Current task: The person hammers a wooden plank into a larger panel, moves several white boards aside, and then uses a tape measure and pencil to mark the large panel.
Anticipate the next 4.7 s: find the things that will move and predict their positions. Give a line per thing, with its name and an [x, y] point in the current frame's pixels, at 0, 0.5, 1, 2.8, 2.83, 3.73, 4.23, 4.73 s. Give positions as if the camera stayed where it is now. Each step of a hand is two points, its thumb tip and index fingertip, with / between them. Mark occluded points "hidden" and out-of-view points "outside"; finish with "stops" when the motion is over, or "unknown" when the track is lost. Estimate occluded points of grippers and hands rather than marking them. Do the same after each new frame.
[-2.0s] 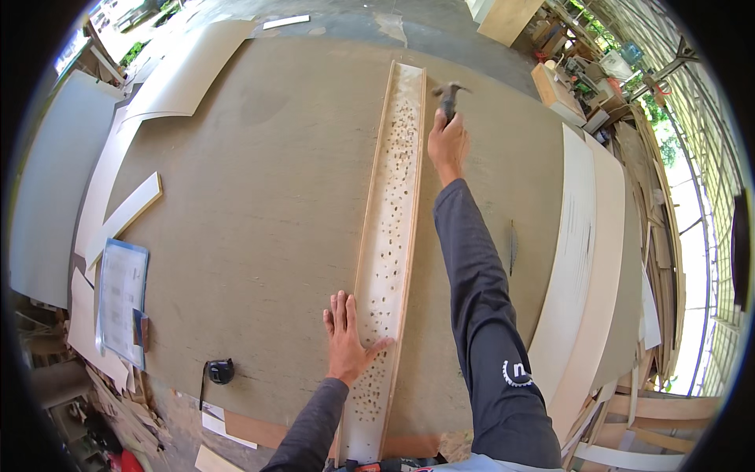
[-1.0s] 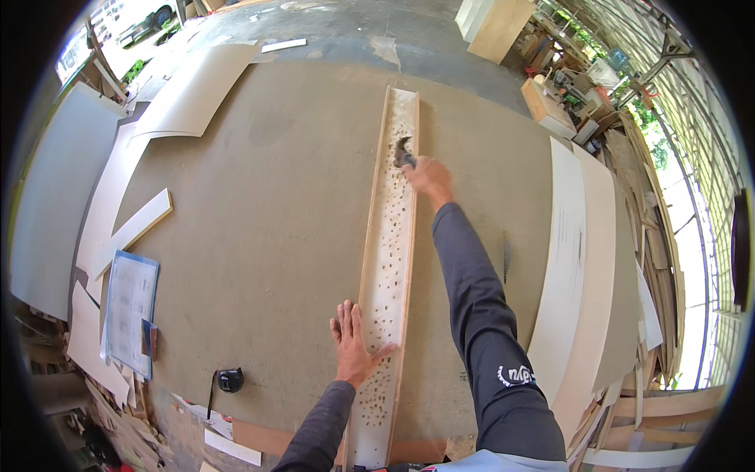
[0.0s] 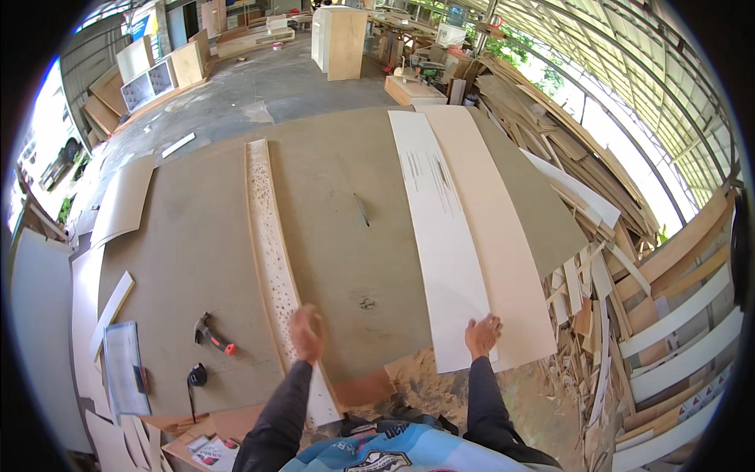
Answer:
white laminate sheet with scratch marks: [444, 230] [427, 241] [356, 257] [369, 268] stops
large beige laminate sheet: [498, 224] [498, 224] [498, 224] [498, 224] [498, 224] [498, 224] [513, 245] [544, 264]
left hand: [321, 320]/[312, 307] [402, 359]/[394, 356] [356, 400]/[349, 397] [672, 390]/[675, 384] [673, 384]/[676, 378] [527, 311]/[526, 311] [536, 339]/[527, 334] [582, 454]/[566, 458]
right hand: [471, 320]/[486, 316] [454, 312]/[457, 318] [399, 338]/[404, 340] [541, 371]/[539, 371] [544, 368]/[541, 369] [552, 296]/[550, 299] [550, 280]/[546, 287] [532, 249]/[519, 259]

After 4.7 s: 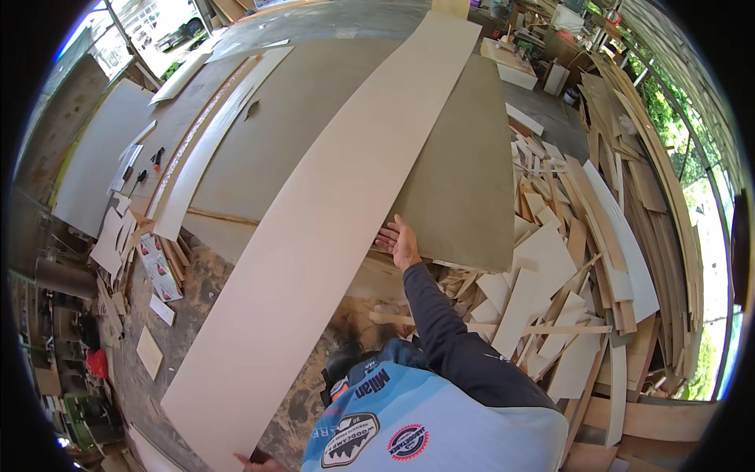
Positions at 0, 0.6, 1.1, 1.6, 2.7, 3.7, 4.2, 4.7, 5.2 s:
large beige laminate sheet: [324, 212] [318, 210] [302, 233] [277, 255] [208, 469] [144, 421] [126, 321] [133, 260] [155, 280]
left hand: [234, 457]/[233, 443] [277, 398]/[295, 386] [243, 405]/[230, 404] [169, 451]/[163, 450] unknown
right hand: [397, 217]/[387, 224] [290, 346]/[288, 351] [331, 326]/[325, 329] [472, 259]/[458, 261] [169, 401]/[167, 378] [124, 362]/[142, 355] [170, 331]/[197, 347] [187, 431]/[212, 432] outside

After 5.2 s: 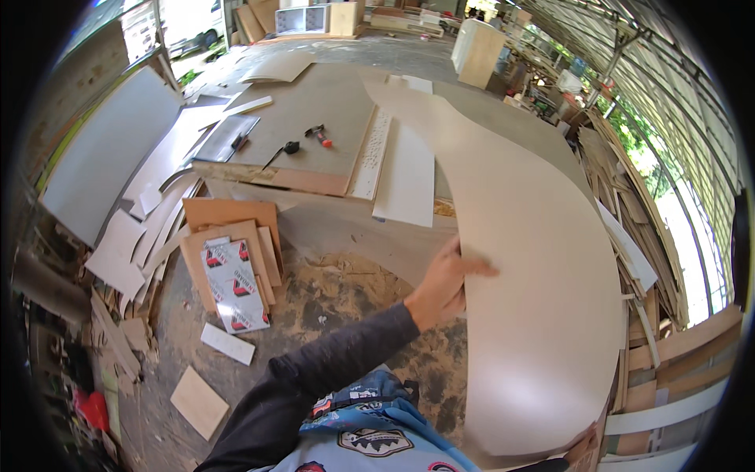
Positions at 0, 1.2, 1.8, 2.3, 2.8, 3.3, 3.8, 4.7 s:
large beige laminate sheet: [531, 248] [438, 260] [422, 235] [418, 221] [415, 216] [419, 210] [420, 207] [412, 230]
left hand: [494, 271]/[495, 235] [372, 305]/[367, 316] [413, 182]/[418, 160] [412, 174]/[421, 145] [409, 170]/[419, 145] [410, 162]/[423, 140] [409, 161]/[422, 138] unknown
right hand: [596, 425]/[585, 426] [499, 352]/[505, 358] [487, 358]/[493, 367] [468, 351]/[473, 366] [471, 351]/[473, 360] [475, 343]/[474, 351] [475, 337]/[474, 348] [466, 330]/[470, 339]

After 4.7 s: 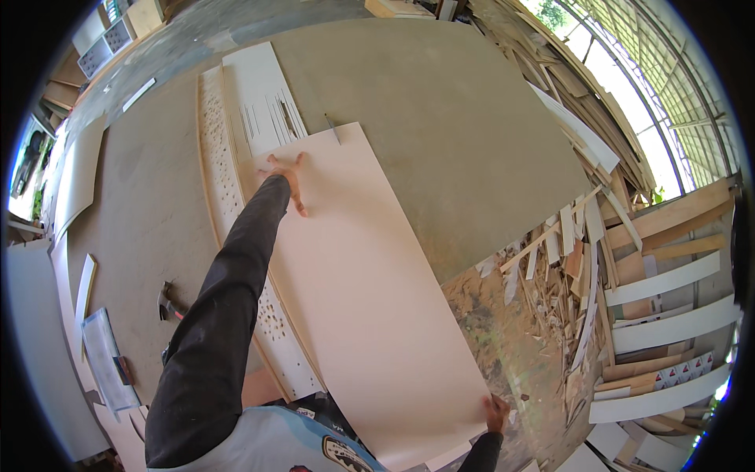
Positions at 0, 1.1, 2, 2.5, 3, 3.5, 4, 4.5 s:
large beige laminate sheet: [360, 289] [341, 251] [338, 235] [333, 243] [324, 222] [337, 221] [325, 209] [327, 214]
right hand: [484, 398]/[488, 396] [456, 338]/[463, 336] [438, 300]/[445, 301] [449, 341]/[459, 342] [423, 286]/[447, 282] [446, 326]/[454, 337] [426, 276]/[439, 284] [447, 333]/[455, 341]

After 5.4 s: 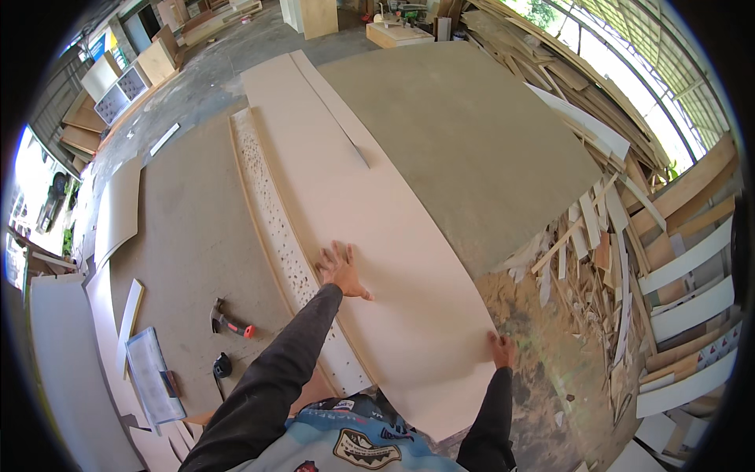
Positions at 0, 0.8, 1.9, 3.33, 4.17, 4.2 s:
large beige laminate sheet: [360, 230] [361, 244] [368, 257] [368, 245] [363, 238] [361, 237]
right hand: [489, 333]/[496, 341] [484, 327]/[492, 337] [487, 335]/[497, 340] [469, 293]/[477, 296] [486, 314]/[487, 302] [485, 311]/[486, 300]

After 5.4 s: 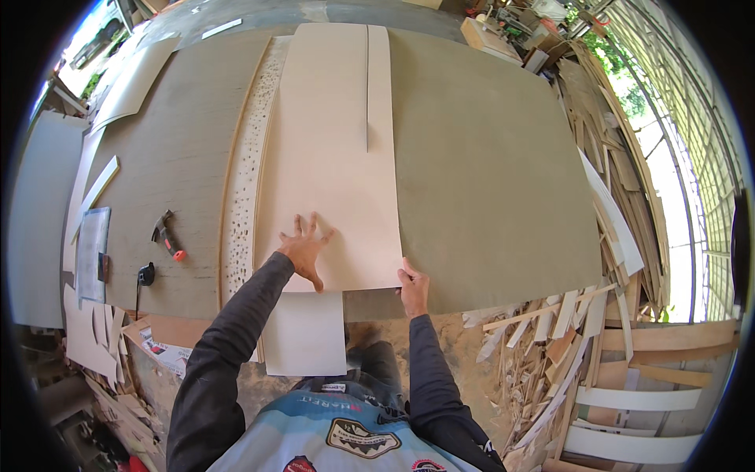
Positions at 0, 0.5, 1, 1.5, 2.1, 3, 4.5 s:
large beige laminate sheet: [332, 159] [325, 147] [327, 134] [332, 123] [337, 109] [336, 92] [372, 16]
left hand: [316, 290]/[333, 230] [310, 276]/[329, 217] [307, 261]/[326, 199] [308, 239]/[327, 178] [307, 208]/[327, 153] [305, 173]/[327, 126] [359, 34]/[360, 33]
right hand: [400, 270]/[403, 259] [388, 257]/[390, 241] [383, 257]/[387, 228] [389, 235]/[386, 218] [389, 207]/[385, 192] [384, 175]/[380, 162] [551, 249]/[552, 245]

